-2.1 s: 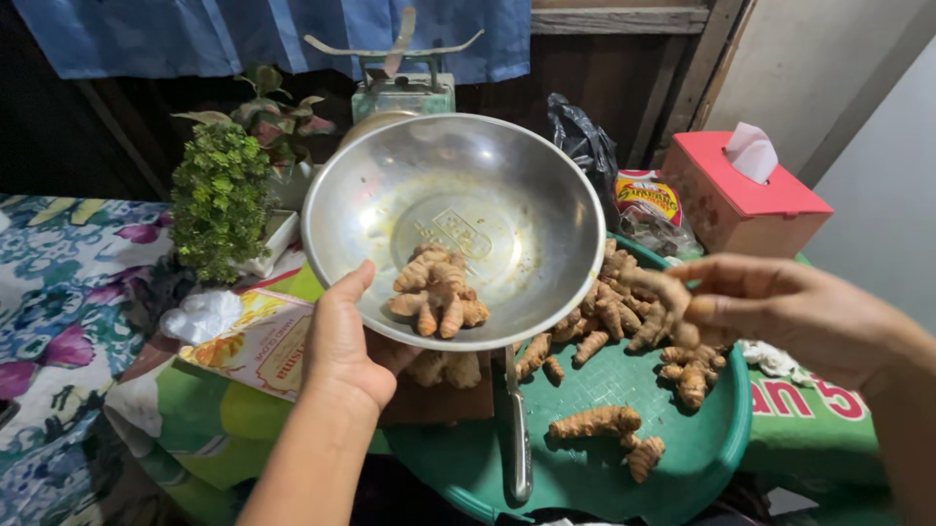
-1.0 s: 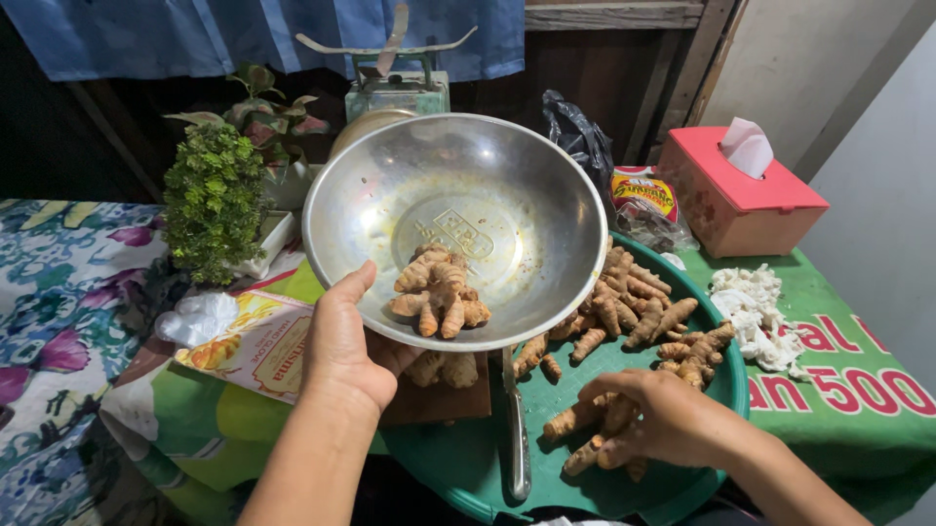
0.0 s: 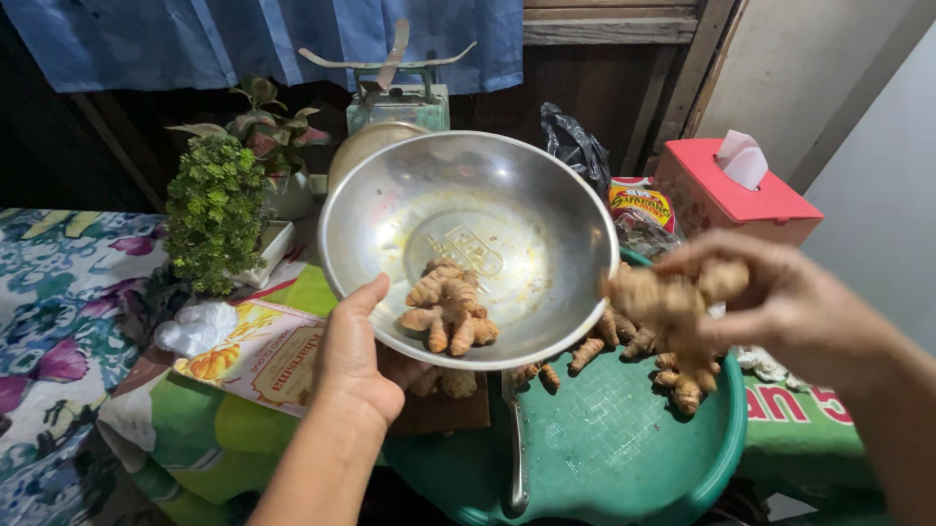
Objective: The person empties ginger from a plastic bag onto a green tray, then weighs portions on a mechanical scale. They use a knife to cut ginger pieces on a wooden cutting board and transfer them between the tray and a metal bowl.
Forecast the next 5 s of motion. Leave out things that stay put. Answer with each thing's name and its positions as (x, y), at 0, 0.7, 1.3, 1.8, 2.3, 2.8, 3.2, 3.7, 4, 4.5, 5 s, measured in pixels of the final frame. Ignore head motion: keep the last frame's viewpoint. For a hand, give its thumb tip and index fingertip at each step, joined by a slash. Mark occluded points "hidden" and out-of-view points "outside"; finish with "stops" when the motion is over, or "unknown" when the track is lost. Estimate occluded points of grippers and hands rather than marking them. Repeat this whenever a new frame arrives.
metal bowl: (468, 250) (513, 284) (357, 222) (291, 243) (323, 258) (520, 318) (491, 301) (304, 225) (304, 239) (394, 266) (442, 285)
wooden cutting board: (446, 406) (446, 406) (446, 406) (446, 406) (446, 406) (446, 406) (446, 406) (446, 406) (427, 359) (584, 325) (594, 338)
large pale ginger root: (443, 383) (443, 383) (443, 383) (422, 346) (543, 213) (481, 252) (470, 251) (310, 189) (312, 203) (401, 229) (443, 248)
many-fingered turmeric cluster: (448, 308) (486, 337) (346, 287) (293, 304) (319, 316) (460, 364) (440, 356) (290, 285) (292, 297) (371, 318) (418, 336)
thick branched turmeric root: (670, 300) (546, 294) (404, 247) (350, 264) (375, 275) (537, 344) (516, 324) (359, 246) (362, 257) (436, 283) (476, 304)
left hand: (382, 275)/(405, 279) (420, 301)/(447, 306) (268, 268)/(294, 263) (206, 292)/(233, 285) (235, 299)/(261, 291) (398, 322)/(427, 330) (378, 338)/(410, 334) (216, 281)/(239, 272) (218, 297)/(241, 286) (313, 316)/(334, 309) (368, 334)/(382, 326)
right hand: (684, 335)/(652, 267) (566, 297)/(570, 274) (581, 233)/(573, 219) (429, 415)/(419, 321) (593, 221)/(579, 207) (552, 270)/(513, 229) (570, 252)/(533, 229) (512, 337)/(517, 330) (474, 381)/(475, 357) (647, 357)/(635, 326) (633, 373)/(634, 349)

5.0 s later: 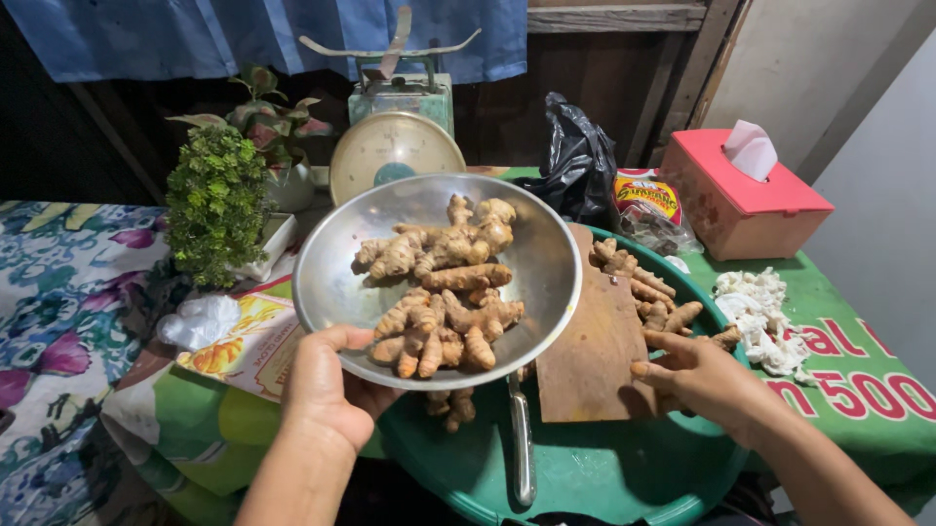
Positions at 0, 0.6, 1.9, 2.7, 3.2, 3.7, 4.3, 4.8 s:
metal bowl: (437, 281) (459, 299) (405, 290) (414, 288) (483, 286) stops
steel kitchen knife: (521, 427) (521, 427) (544, 395) (693, 269) (691, 223) (710, 305) (649, 394) (679, 408)
wooden cutting board: (592, 333) (600, 342) (600, 342) (614, 303) (621, 258) (633, 266) stops
large pale ginger root: (439, 243) (465, 260) (412, 251) (420, 253) (486, 256) (490, 260) (497, 267) (497, 267)
many-fingered turmeric cluster: (414, 332) (439, 348) (383, 341) (394, 336) (458, 326) (451, 332) (452, 319) (452, 319)
thick branched turmeric root: (472, 300) (489, 318) (442, 309) (449, 309) (507, 309) (502, 314) (508, 319) (508, 319)
left hand: (363, 331)/(377, 322) (388, 346)/(399, 339) (329, 342)/(340, 334) (344, 334)/(355, 329) (407, 297)/(429, 313) (391, 298)/(369, 304) (506, 383)/(483, 347) (503, 378)/(472, 330)
right hand: (630, 367)/(632, 343) (673, 360)/(683, 339) (528, 421)/(527, 391) (645, 296)/(657, 293) (655, 262)/(668, 257) (670, 339)/(662, 334) (607, 404)/(601, 399) (638, 382)/(633, 387)

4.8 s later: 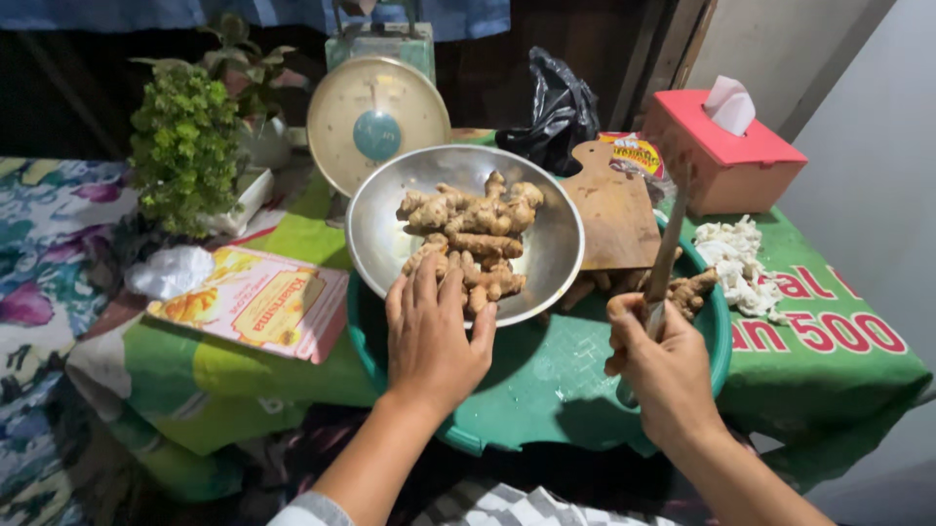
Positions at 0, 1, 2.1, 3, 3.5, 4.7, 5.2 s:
steel kitchen knife: (658, 285) (656, 303) (619, 340) (610, 326) (628, 302) (615, 361) (631, 352)
many-fingered turmeric cluster: (436, 263) (436, 263) (436, 263) (426, 251) (472, 242) (580, 355) (588, 340)
left hand: (488, 308)/(457, 264) (510, 308)/(467, 277) (492, 303)/(431, 259) (468, 288)/(446, 273) (469, 218)/(478, 207) (561, 346)/(565, 349) (552, 353)/(556, 323)
right hand: (618, 309)/(614, 316) (611, 310)/(617, 309) (604, 353)/(601, 344) (605, 364)/(595, 353) (603, 336)/(593, 329) (573, 366)/(569, 360) (604, 350)/(596, 352)

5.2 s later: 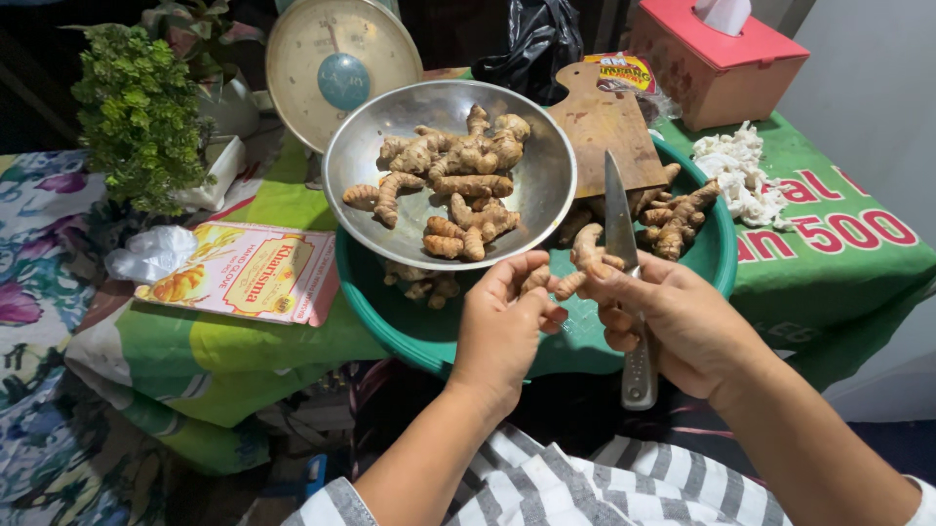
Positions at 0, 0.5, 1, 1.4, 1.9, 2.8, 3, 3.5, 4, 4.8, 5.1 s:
metal bowl: (449, 174) (449, 174) (449, 174) (449, 174) (449, 174) (449, 174) (449, 174) (449, 174) (449, 174) (459, 151) (646, 89)
steel kitchen knife: (626, 278) (520, 192) (519, 128) (514, 117) (593, 101) (662, 151) (687, 135) (594, 350) (668, 271) (601, 169) (742, 207)
wooden cutting board: (605, 134) (605, 134) (605, 134) (605, 134) (605, 134) (591, 139) (597, 138) (556, 271) (553, 298) stops
large pale ginger root: (456, 149) (456, 149) (444, 153) (435, 152) (479, 112) (484, 182) (469, 176) (468, 175) (454, 202) (516, 272) (538, 239)
many-fingered turmeric cluster: (578, 266) (477, 216) (436, 203) (436, 203) (436, 203) hidden hidden hidden hidden (459, 198) (619, 127)
thick branched turmeric root: (477, 203) (477, 203) (477, 203) (477, 203) (477, 203) hidden hidden hidden hidden (495, 175) (666, 129)
left hand: (544, 289)/(546, 258) (434, 206)/(431, 182) (462, 244)/(457, 216) (475, 275)/(466, 242) (428, 218)/(406, 204) (453, 204)/(458, 207) (438, 203)/(443, 199) (436, 203)/(436, 198) (428, 225)/(427, 228) (486, 283)/(496, 280) (496, 254)/(501, 246)
right hand: (597, 278)/(590, 283) (488, 190)/(490, 205) (487, 145)/(522, 120) (473, 141)/(488, 149) (560, 88)/(565, 96) (633, 172)/(644, 161) (650, 144)/(650, 127) (560, 341)/(542, 323) (617, 263)/(620, 286) (561, 161)/(563, 164) (749, 137)/(746, 147)

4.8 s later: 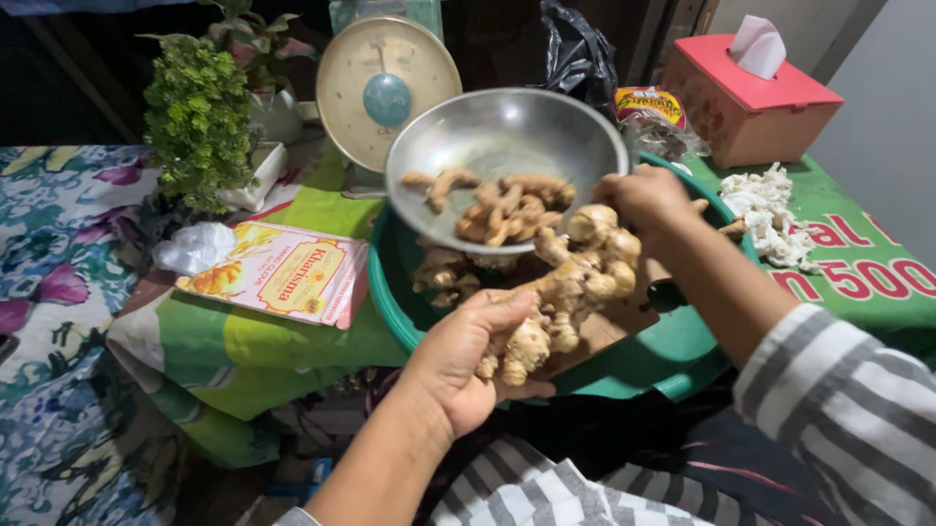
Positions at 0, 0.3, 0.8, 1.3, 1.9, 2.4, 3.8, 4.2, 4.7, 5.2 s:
metal bowl: (507, 171) (697, 125) (928, 199) (672, 187) (584, 188) (585, 181) (575, 170) (578, 168) (595, 174) (616, 186)
steel kitchen knife: (643, 197) (790, 245) outside (837, 251) (691, 270) (666, 235) stops
large pale ginger root: (563, 289) (585, 260) (577, 266) (532, 295) stops
many-fingered turmeric cluster: (500, 215) (664, 158) (865, 222) (644, 234) (571, 230) (573, 227) (560, 222) (561, 221) (575, 222) (589, 222)
thick branched turmeric root: (538, 196) (713, 164) (933, 245) (696, 226) (620, 219) (620, 211) (595, 200) (598, 199) (616, 208) (637, 222)
pile of white scraps: (766, 213) (766, 213) (766, 213) (766, 213) (766, 213) (760, 186) hidden hidden hidden hidden
left hand: (527, 298)/(537, 296) (540, 271)/(544, 263) (559, 266)/(548, 264) (544, 226)/(528, 279) (519, 240)/(533, 246) (519, 243)/(529, 250) (511, 251)/(522, 252) (510, 252)/(521, 250) (519, 241)/(532, 238) (542, 198)/(544, 227)
right hand: (602, 187)/(602, 189) (795, 177)/(791, 187) outside (773, 224)/(774, 236) (717, 166)/(688, 200) (743, 229)/(773, 166) (627, 146)/(626, 143) (632, 149)/(629, 148) (655, 135)/(643, 133) (704, 206)/(692, 211)

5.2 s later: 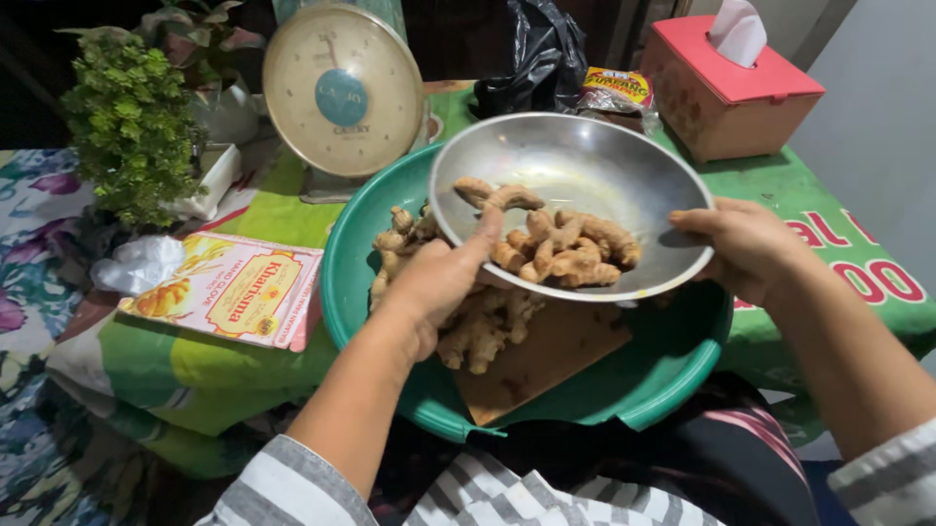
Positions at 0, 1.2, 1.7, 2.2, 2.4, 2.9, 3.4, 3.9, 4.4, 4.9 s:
metal bowl: (572, 206) hidden (848, 257) stops
steel kitchen knife: (626, 302) (626, 302) (626, 302) (640, 270) (690, 299) (571, 323) (569, 379) (575, 376) (559, 376) (528, 349)
large pale ginger root: (490, 321) (532, 271) (508, 273) (507, 286) (518, 276) (520, 283) (526, 281) (540, 279) (540, 274) (536, 271)
many-fingered turmeric cluster: (546, 244) hidden (806, 285) stops
thick branched turmeric root: (597, 245) hidden (861, 299) stops
left hand: (495, 216)/(504, 243) (577, 400)/(555, 298) (552, 365)/(520, 289) (519, 339)/(482, 278) (526, 329)/(500, 267) (545, 353)/(490, 281) (525, 345)/(482, 261) (519, 336)/(491, 278) (518, 339)/(488, 289) (514, 338)/(487, 286)

